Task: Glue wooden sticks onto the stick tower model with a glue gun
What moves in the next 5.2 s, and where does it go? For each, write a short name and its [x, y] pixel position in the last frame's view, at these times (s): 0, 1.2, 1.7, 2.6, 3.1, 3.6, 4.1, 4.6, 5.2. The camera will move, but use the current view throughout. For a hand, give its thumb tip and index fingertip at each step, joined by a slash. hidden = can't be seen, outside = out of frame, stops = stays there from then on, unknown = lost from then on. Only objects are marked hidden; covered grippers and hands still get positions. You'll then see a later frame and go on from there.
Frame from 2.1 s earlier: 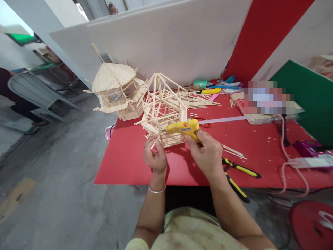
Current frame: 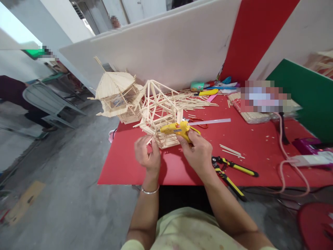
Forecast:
yellow hot glue gun: [178, 128] [201, 125] [190, 125] [190, 125] [189, 126] [196, 126] [191, 125] [193, 125] [195, 125]
left hand: [154, 140]/[153, 138] [163, 135]/[167, 130] [161, 133]/[165, 131] [162, 135]/[164, 134] [163, 134]/[165, 135] [162, 135]/[164, 135] [164, 137]/[166, 136] [164, 138]/[167, 135] [163, 139]/[166, 133]
right hand: [180, 137]/[183, 136] [198, 136]/[209, 126] [196, 132]/[199, 122] [198, 133]/[200, 124] [198, 133]/[201, 124] [203, 135]/[204, 124] stops

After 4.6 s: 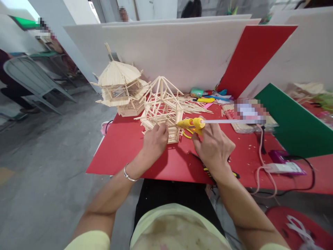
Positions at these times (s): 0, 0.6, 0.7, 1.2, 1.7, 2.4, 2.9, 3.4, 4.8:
yellow hot glue gun: [193, 124] [195, 124] [193, 125] [193, 134] [187, 138] [185, 141] [185, 141] [316, 164] [223, 138]
left hand: [164, 133]/[166, 131] [163, 134]/[166, 129] [162, 139]/[165, 133] [167, 141]/[168, 123] [166, 141]/[168, 125] [166, 140]/[168, 125] [166, 140]/[168, 125] [166, 138]/[167, 124] [163, 150]/[166, 148]
right hand: [198, 133]/[200, 127] [199, 133]/[201, 126] [198, 133]/[200, 124] [197, 138]/[201, 126] [195, 141]/[193, 134] [192, 142]/[190, 135] [191, 143]/[189, 135] [300, 171]/[298, 166] [223, 150]/[222, 152]

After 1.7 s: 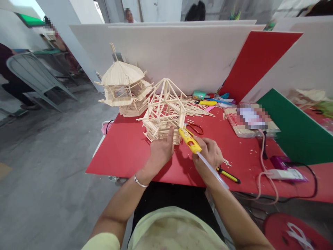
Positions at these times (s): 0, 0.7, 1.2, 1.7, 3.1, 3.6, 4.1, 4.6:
yellow hot glue gun: [190, 140] [188, 143] [188, 143] [323, 173] [225, 141] stops
short wooden stick: hidden hidden hidden hidden [219, 156] [201, 155] [170, 162] [169, 159]
left hand: [168, 143]/[170, 126] [168, 141]/[171, 127] [168, 141]/[170, 126] [169, 140]/[170, 125] [165, 152]/[167, 150] unknown
right hand: [198, 144]/[196, 137] [195, 145]/[194, 137] [194, 146]/[192, 138] [306, 180]/[304, 174] [225, 154]/[224, 156] [205, 158]/[199, 157] [171, 164]/[167, 169] [169, 161]/[166, 165]

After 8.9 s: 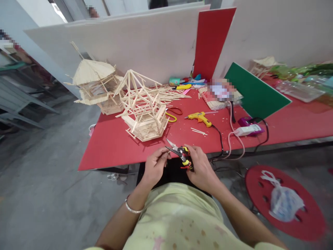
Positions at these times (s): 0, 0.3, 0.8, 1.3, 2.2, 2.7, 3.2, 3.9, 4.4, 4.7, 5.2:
yellow hot glue gun: [199, 117] [199, 117] [199, 117] [199, 117] [199, 117] [200, 116] [207, 113] [159, 124] stops
black and yellow snips: [183, 156] [185, 160] [183, 164] [173, 169] [182, 145] [182, 133] stops
short wooden stick: [166, 151] [169, 156] [172, 156] [164, 162] [154, 153] [149, 135] [148, 131] [146, 137] [146, 135] stops
left hand: [169, 152]/[171, 151] [171, 157]/[174, 157] [173, 159]/[177, 157] [163, 164]/[165, 170] [156, 155]/[159, 152] [147, 132]/[148, 136] [150, 130]/[152, 133] [147, 136]/[150, 139] [148, 134]/[151, 139] [148, 133]/[152, 138] [149, 132]/[152, 136]
right hand: [192, 167]/[185, 146] [194, 173]/[189, 150] [189, 176]/[182, 157] [181, 180]/[174, 163] [186, 151]/[189, 138] [203, 125]/[207, 120] [203, 122]/[207, 118] [156, 129]/[156, 125] [156, 130]/[154, 126] stops

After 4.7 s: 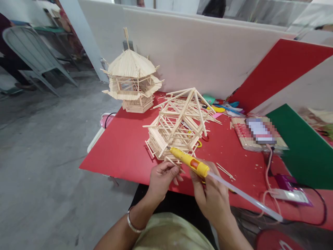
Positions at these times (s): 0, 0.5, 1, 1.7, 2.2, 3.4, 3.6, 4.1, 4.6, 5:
yellow hot glue gun: [192, 162] [194, 161] [194, 160] [209, 173] [202, 179] [207, 176] [207, 177] [216, 173] [216, 170] [214, 170]
short wooden stick: [175, 165] [176, 163] [175, 162] [174, 168] [184, 155] [176, 144] [175, 144] [175, 145] [172, 146] [170, 148]
left hand: [180, 166]/[180, 171] [180, 165]/[180, 169] [180, 163]/[180, 167] [169, 166]/[178, 160] [177, 155]/[184, 150] [169, 150]/[177, 145] [168, 151]/[176, 146] [169, 152]/[177, 147] [166, 153]/[173, 148] [165, 153]/[172, 148]
right hand: [193, 173]/[191, 163] [193, 172]/[192, 164] [192, 172]/[191, 164] [216, 185]/[216, 170] [211, 188]/[205, 174] [213, 187]/[208, 171] [214, 187]/[209, 172] [217, 183]/[216, 168] [211, 178]/[212, 168] [211, 177]/[209, 173]

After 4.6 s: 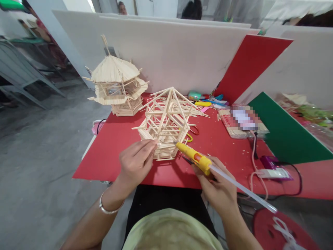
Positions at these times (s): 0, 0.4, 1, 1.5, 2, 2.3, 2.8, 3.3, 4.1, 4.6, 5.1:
yellow hot glue gun: [196, 158] [195, 158] [183, 161] [169, 164] [186, 162] [185, 161] [188, 161] [182, 148] [183, 147] [184, 148] [197, 149]
short wooden stick: [158, 142] [156, 144] [154, 146] [153, 148] [154, 150] [153, 152] [151, 151] [147, 149] [147, 149] [147, 149] [162, 144]
left hand: [153, 150]/[158, 143] [152, 150]/[157, 144] [151, 151]/[154, 147] [150, 153]/[153, 148] [151, 155]/[154, 149] [150, 155]/[154, 150] [149, 155]/[152, 150] [148, 152]/[149, 149] [149, 152]/[149, 149] [149, 152]/[149, 149] [156, 150]/[158, 145]
right hand: [197, 166]/[197, 158] [197, 166]/[195, 162] [191, 172]/[186, 157] [181, 173]/[176, 159] [196, 174]/[193, 159] [196, 174]/[192, 159] [195, 173]/[192, 159] [183, 160]/[187, 155] [183, 158]/[188, 150] [185, 158]/[189, 151] [196, 159]/[200, 155]

